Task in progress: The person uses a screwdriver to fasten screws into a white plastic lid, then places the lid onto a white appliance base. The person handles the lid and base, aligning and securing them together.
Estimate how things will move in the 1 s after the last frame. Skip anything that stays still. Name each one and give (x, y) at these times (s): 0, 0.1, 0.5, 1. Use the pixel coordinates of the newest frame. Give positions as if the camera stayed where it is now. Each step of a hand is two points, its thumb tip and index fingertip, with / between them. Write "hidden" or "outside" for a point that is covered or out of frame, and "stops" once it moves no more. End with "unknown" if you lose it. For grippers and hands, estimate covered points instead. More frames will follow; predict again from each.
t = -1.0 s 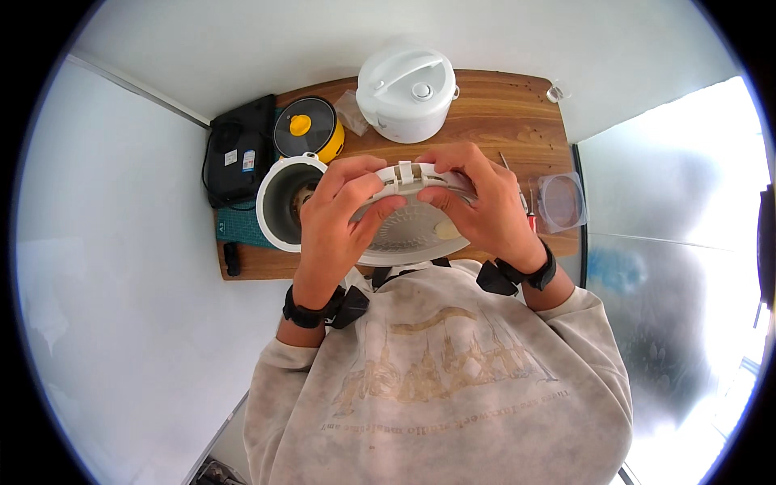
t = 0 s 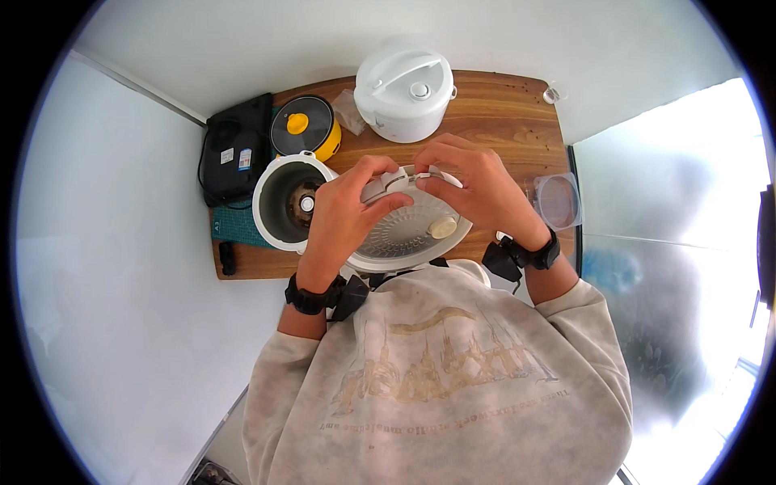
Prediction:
left hand: (413, 202)/(391, 169) (415, 202)/(393, 169) (420, 200)/(411, 167) (403, 159)/(411, 163)
right hand: (424, 181)/(424, 168) (424, 179)/(424, 171) (425, 179)/(427, 177) (423, 158)/(422, 158)

